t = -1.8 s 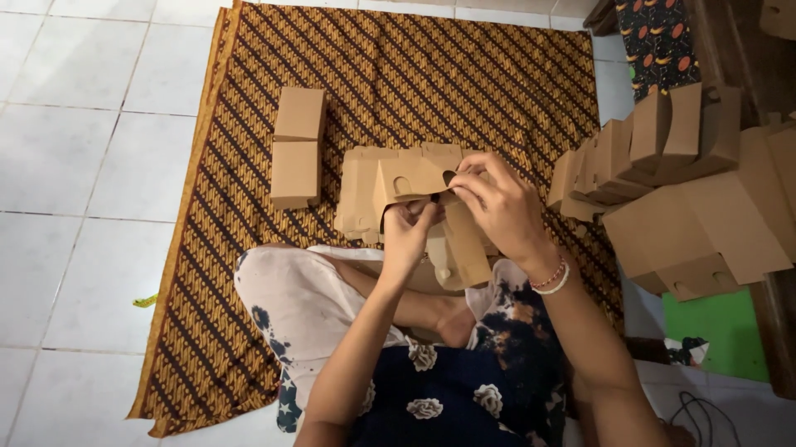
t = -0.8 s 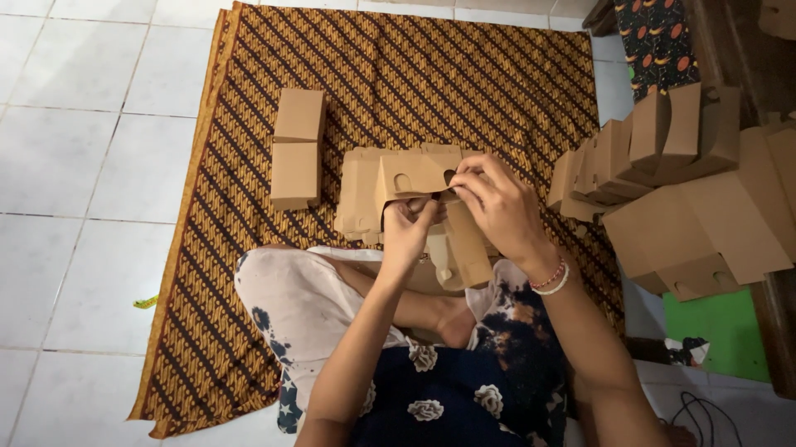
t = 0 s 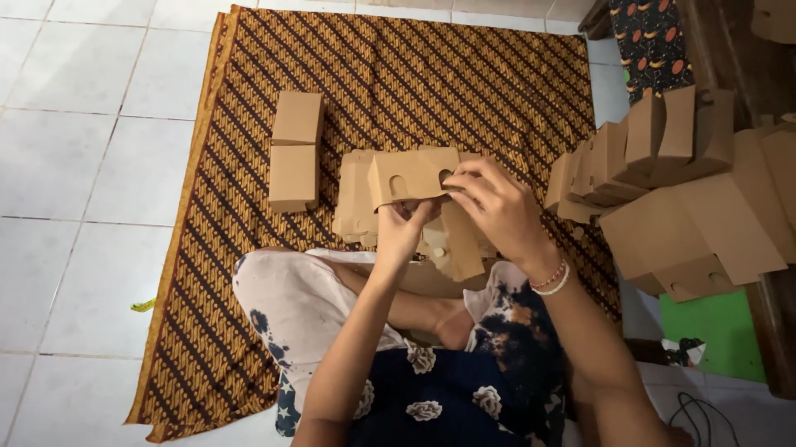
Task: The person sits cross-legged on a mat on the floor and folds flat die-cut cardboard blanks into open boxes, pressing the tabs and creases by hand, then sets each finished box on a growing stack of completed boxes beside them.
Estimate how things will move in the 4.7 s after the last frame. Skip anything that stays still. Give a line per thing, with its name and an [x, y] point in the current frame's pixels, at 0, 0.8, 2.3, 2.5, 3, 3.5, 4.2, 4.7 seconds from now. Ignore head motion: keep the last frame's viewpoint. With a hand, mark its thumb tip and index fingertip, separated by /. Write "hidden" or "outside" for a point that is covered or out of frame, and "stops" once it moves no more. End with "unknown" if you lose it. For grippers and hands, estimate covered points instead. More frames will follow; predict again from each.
brown cardboard box: [420, 181] [426, 186] [451, 203] [455, 201] [435, 193] [431, 187] [418, 186] [416, 188]
left hand: [432, 206]/[416, 182] [405, 184]/[420, 181] [356, 213]/[373, 178] [320, 202]/[305, 179] [350, 213]/[374, 208] [365, 214]/[385, 207] [389, 208]/[396, 206] [386, 197]/[395, 200]
right hand: [453, 185]/[452, 184] [461, 192]/[457, 194] [518, 162]/[522, 138] [538, 155]/[546, 130] [568, 149]/[536, 128] [488, 204]/[533, 157] [462, 226]/[465, 188] [469, 233]/[459, 199]

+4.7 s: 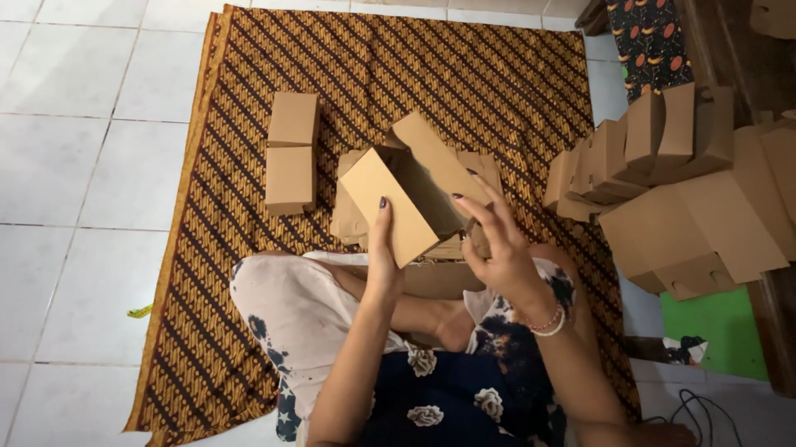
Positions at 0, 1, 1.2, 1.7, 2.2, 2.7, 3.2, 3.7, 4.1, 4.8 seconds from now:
brown cardboard box: [413, 189] [400, 194] [397, 195] [397, 202] [419, 211] [405, 202] [431, 208] [476, 120] [464, 91] [461, 87]
left hand: [382, 198]/[392, 200] [384, 193]/[394, 193] [380, 192]/[395, 193] [378, 202]/[390, 196] [334, 200]/[329, 184] [354, 216]/[346, 193] [391, 239]/[381, 216] [419, 272]/[417, 257] stops
right hand: [467, 233]/[456, 200] [456, 240]/[429, 221] [454, 240]/[425, 222] [432, 258]/[421, 225] [448, 257]/[428, 247] [440, 257]/[462, 211] [468, 228]/[481, 213] [503, 140]/[511, 137] [488, 106]/[492, 102] [484, 102]/[495, 100]

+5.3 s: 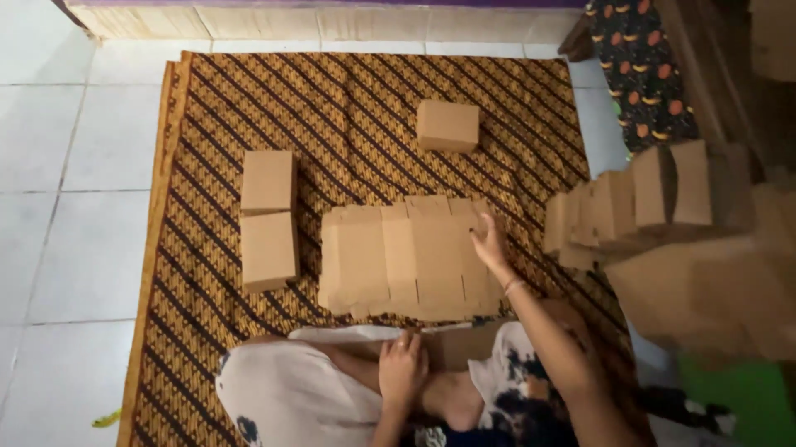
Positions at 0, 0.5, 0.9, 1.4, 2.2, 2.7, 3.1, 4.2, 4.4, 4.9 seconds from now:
die-cut cardboard box blank: [408, 255] [408, 255] [421, 256] [427, 254] [429, 263] [430, 256] [441, 253] [451, 331] [455, 374] [459, 354]
left hand: [421, 351]/[417, 334] [427, 358]/[426, 347] [429, 354]/[427, 343] [431, 353]/[431, 345] [431, 353]/[432, 343] [431, 353]/[429, 347] [430, 353]/[429, 346] [382, 383]/[388, 335] [384, 396]/[405, 354] [415, 363]/[392, 357]
right hand: [472, 233]/[482, 212] [477, 267]/[510, 254] [474, 275]/[492, 267] [492, 254]/[496, 254] [502, 259]/[502, 237] [513, 254]/[515, 236] [520, 255]/[526, 236] [514, 322]/[524, 284] [527, 308]/[532, 282] [534, 307]/[526, 308]

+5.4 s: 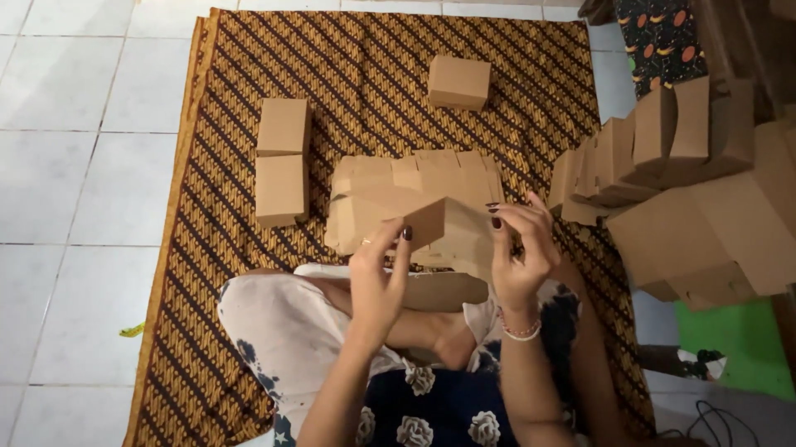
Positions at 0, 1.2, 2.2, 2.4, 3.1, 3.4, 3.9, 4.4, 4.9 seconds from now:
die-cut cardboard box blank: [429, 217] [406, 197] [404, 184] [401, 187] [411, 199] [448, 190] [450, 189] [416, 198] [415, 205]
left hand: [406, 240]/[409, 222] [439, 240]/[441, 217] [435, 230]/[427, 197] [443, 231]/[434, 197] [428, 224]/[441, 209] [380, 213]/[399, 195] [422, 219]/[425, 195] [463, 258]/[456, 233] [465, 254]/[457, 229]
right hand: [501, 215]/[494, 212] [465, 218]/[465, 218] [455, 210]/[454, 212] [451, 210]/[448, 212] [489, 200]/[489, 199] [533, 197]/[536, 199] [542, 203]/[550, 198] [477, 231]/[485, 195] [471, 215]/[471, 221]

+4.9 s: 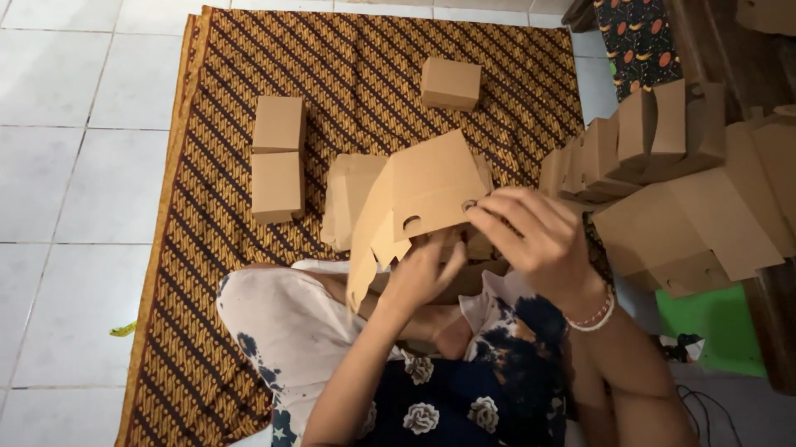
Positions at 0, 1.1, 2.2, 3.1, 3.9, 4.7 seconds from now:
die-cut cardboard box blank: [417, 199] [404, 207] [399, 195] [393, 199] [401, 220] [443, 218]
left hand: [464, 248]/[456, 223] [453, 209]/[454, 206] [450, 204]/[455, 208] [443, 194]/[439, 202] [475, 229]/[477, 227] [411, 198]/[419, 197]
right hand: [474, 207]/[474, 213] [479, 192]/[483, 194] [473, 196]/[474, 195] [471, 208]/[473, 201] [453, 216]/[450, 210] [483, 193]/[476, 192]

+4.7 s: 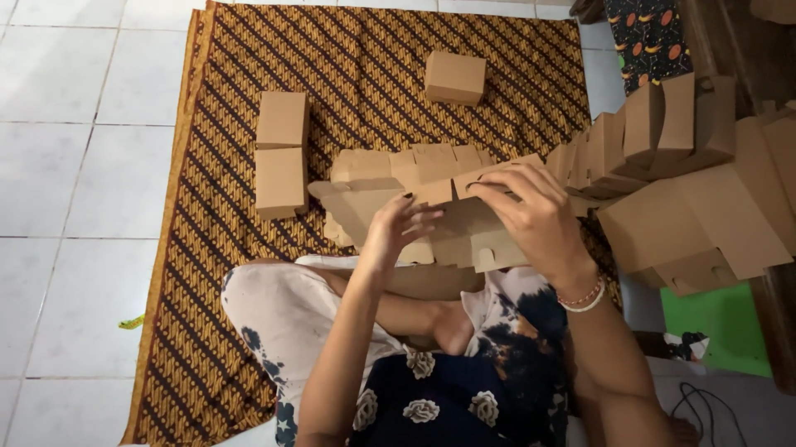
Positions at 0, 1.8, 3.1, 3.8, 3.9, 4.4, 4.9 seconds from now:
die-cut cardboard box blank: [442, 214] [409, 216] [403, 211] [399, 206] [398, 205] [402, 205] [429, 207]
left hand: [410, 193]/[420, 193] [441, 216]/[433, 198] [412, 215]/[424, 197] [410, 213]/[422, 198] [419, 212]/[428, 199] [449, 216]/[443, 203] [459, 205]/[461, 192]
right hand: [482, 188]/[474, 187] [468, 183]/[468, 181] [458, 186]/[458, 189] [454, 208]/[446, 199] [456, 206]/[453, 197] [416, 232]/[419, 229] [468, 177]/[467, 180]

